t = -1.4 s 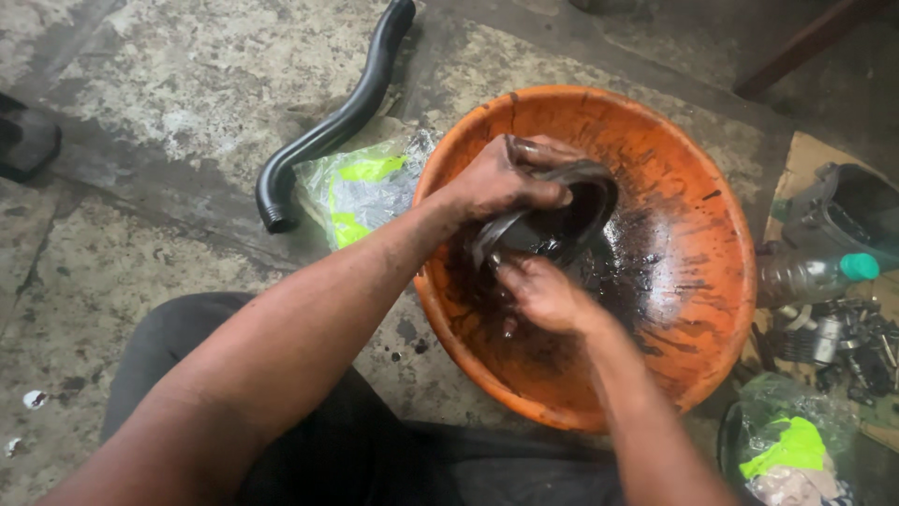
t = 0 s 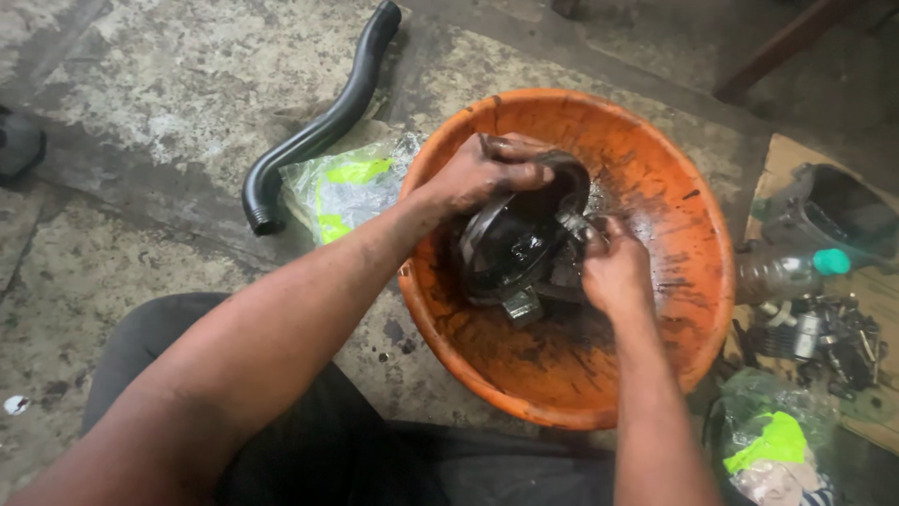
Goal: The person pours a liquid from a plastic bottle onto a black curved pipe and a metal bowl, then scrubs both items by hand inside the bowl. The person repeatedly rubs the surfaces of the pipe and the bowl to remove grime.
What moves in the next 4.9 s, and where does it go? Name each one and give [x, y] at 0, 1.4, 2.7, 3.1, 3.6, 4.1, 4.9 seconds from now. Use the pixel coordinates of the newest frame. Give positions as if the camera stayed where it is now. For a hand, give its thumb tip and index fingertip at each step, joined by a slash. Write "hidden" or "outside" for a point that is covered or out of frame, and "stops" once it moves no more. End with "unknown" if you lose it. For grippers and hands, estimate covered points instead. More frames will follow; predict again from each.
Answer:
round black metal cover: [525, 229] [526, 220] [526, 226] [527, 227] [534, 228] [538, 211] [531, 233]
small metal scraper: [577, 226] [587, 209] hidden hidden hidden [514, 234] hidden
left hand: [543, 179]/[552, 155] [550, 179]/[554, 160] [555, 196]/[568, 170] [557, 199]/[571, 176] [555, 199]/[573, 173] [547, 191]/[562, 163] [548, 219]/[562, 171]
right hand: [595, 240]/[594, 228] [581, 229]/[585, 202] [553, 212]/[556, 220] [562, 214]/[563, 214] [569, 214]/[566, 225] [514, 228]/[514, 212] [572, 309]/[569, 297]

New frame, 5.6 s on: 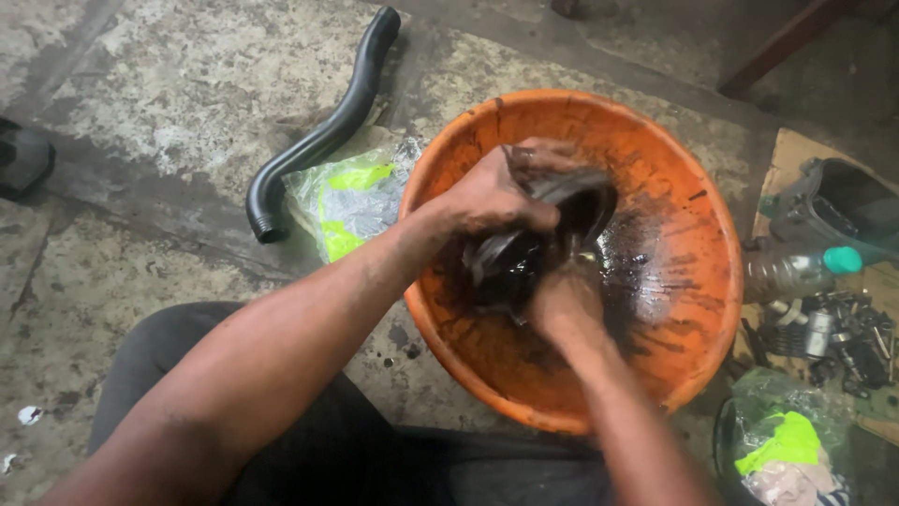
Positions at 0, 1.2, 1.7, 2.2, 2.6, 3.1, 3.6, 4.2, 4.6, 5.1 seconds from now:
round black metal cover: [545, 229] [543, 165] [542, 165] [542, 218] [547, 248] [549, 239] [542, 258] [550, 259] [546, 257] [543, 260]
small metal scraper: hidden hidden hidden [585, 236] [559, 248] [527, 264] [577, 228] hidden hidden hidden
left hand: [549, 225]/[580, 166] [547, 163]/[568, 94] [541, 164]/[564, 96] [541, 192]/[554, 147] [547, 222]/[558, 184] [553, 209]/[559, 185] [555, 221]/[564, 193] stops
right hand: [536, 282]/[556, 247] [560, 291]/[578, 273] [523, 297]/[530, 267] [577, 253]/[593, 236] [539, 296]/[550, 297] [511, 267]/[518, 252] [560, 239]/[591, 233] [569, 251]/[575, 264] [581, 259]/[576, 263] [542, 241]/[544, 240]

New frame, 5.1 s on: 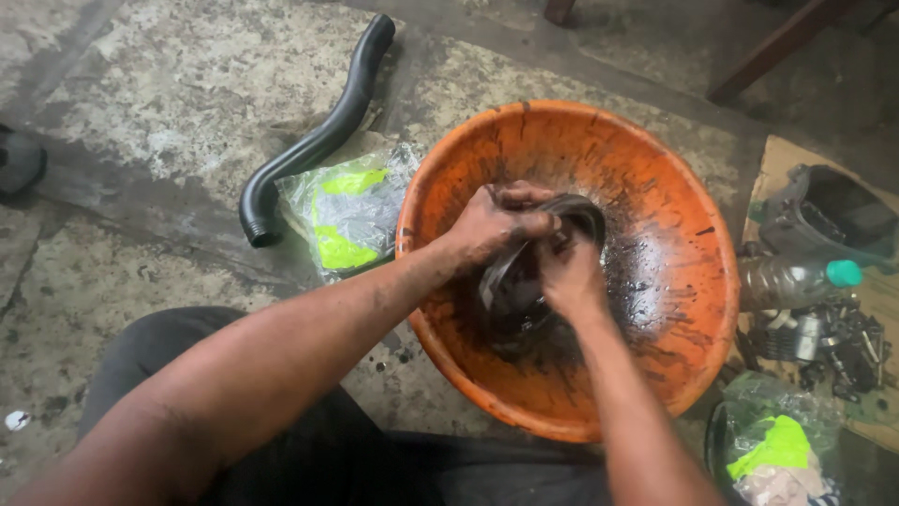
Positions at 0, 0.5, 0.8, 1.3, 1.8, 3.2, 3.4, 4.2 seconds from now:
right hand: [534, 243]/[535, 243] [535, 250]/[538, 241] [526, 285]/[526, 276] [530, 256]/[527, 250] [545, 241]/[543, 247] [543, 243]/[551, 241] [527, 270]/[522, 270] [613, 288]/[621, 279]

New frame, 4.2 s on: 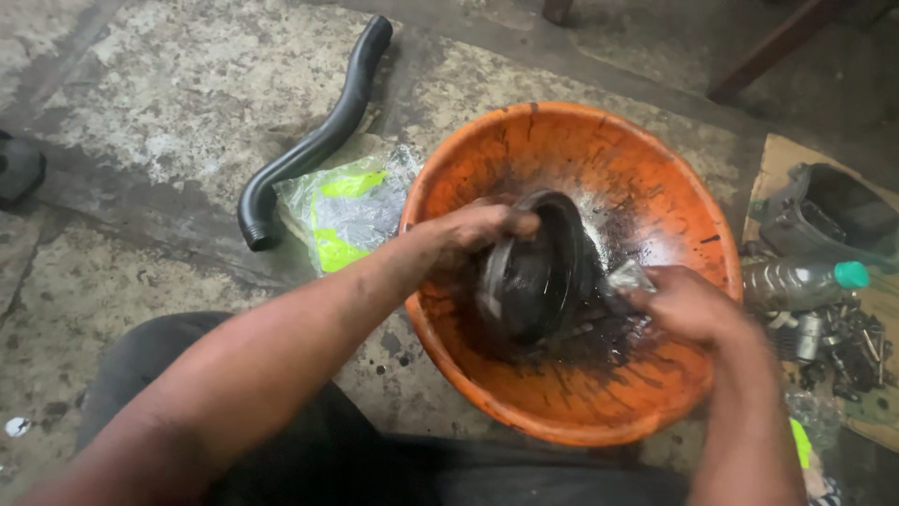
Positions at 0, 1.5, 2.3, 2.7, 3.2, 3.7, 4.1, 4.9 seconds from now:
round black metal cover: [534, 267] [541, 241] [535, 241] [538, 242] [542, 245] [536, 239] [528, 237] [525, 227]
small metal scraper: [629, 278] [619, 197] [600, 231] [604, 231] [613, 221] [607, 218] [573, 242] [499, 296]
left hand: [535, 228]/[546, 212] [533, 223]/[556, 175] [534, 218]/[549, 174] [536, 228]/[554, 182] [535, 230]/[551, 185] [530, 222]/[546, 178] [521, 207]/[535, 170] [526, 196]/[536, 164]
right hand: [615, 291]/[623, 282] [615, 211]/[629, 196] [593, 235]/[601, 226] [595, 253]/[605, 243] [601, 234]/[610, 226] [596, 229]/[606, 221] [566, 287]/[566, 289] [505, 310]/[496, 298]

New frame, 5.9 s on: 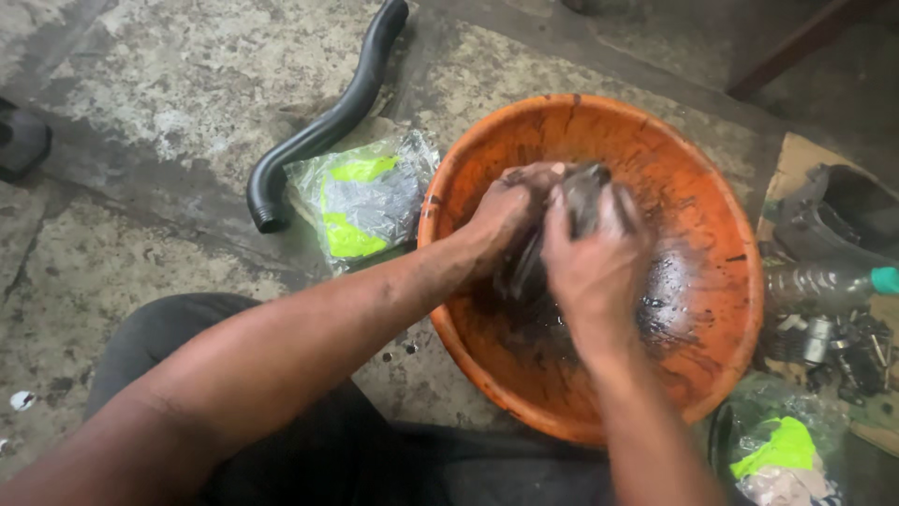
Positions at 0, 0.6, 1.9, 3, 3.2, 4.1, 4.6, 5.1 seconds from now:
round black metal cover: [541, 239] [572, 237] [579, 257] [578, 260] [556, 262] [533, 247] [580, 257] [589, 255]
small metal scraper: [584, 197] [575, 252] [684, 232] [699, 223] [618, 229] [599, 211] [649, 218] [663, 224]
left hand: [558, 170]/[572, 168] [577, 197]/[590, 191] [580, 212]/[596, 210] [592, 217]/[607, 210] [588, 210]/[602, 203] [551, 196]/[570, 194] [564, 255]/[591, 210] [560, 264]/[581, 226]
right hand: [554, 207]/[566, 204] [574, 244]/[600, 232] [659, 234]/[672, 208] [655, 212]/[660, 212] [614, 225]/[626, 221] [585, 210]/[624, 191] [626, 217]/[649, 207] [634, 224]/[644, 225]

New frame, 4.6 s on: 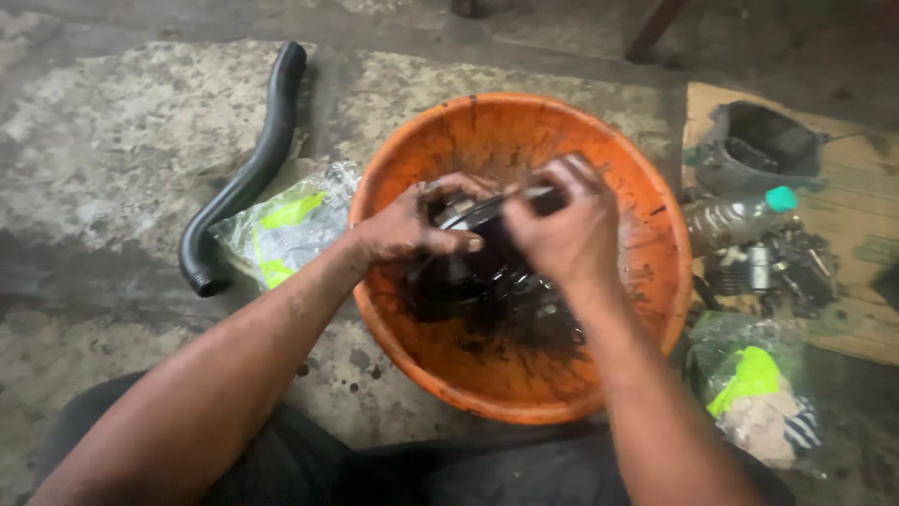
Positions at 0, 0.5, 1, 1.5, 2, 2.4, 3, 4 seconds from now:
round black metal cover: [485, 249] [492, 245] [490, 247] [488, 244] [456, 216] [445, 219] [473, 220] [475, 232]
small metal scraper: [541, 197] [554, 199] [580, 191] [580, 179] [580, 168] hidden hidden [515, 203]
left hand: [468, 251]/[485, 203] [467, 260]/[479, 220] [472, 257]/[480, 218] [466, 247]/[478, 207] [440, 232]/[465, 143] [432, 213]/[454, 157] [454, 209]/[467, 170] [477, 221]/[486, 185]
right hand: [519, 200]/[540, 186] [528, 205]/[539, 203] [537, 192]/[554, 202] [563, 209]/[556, 220] [563, 170]/[566, 167] [492, 312]/[497, 308] [466, 270]/[473, 259] [492, 212]/[484, 202]

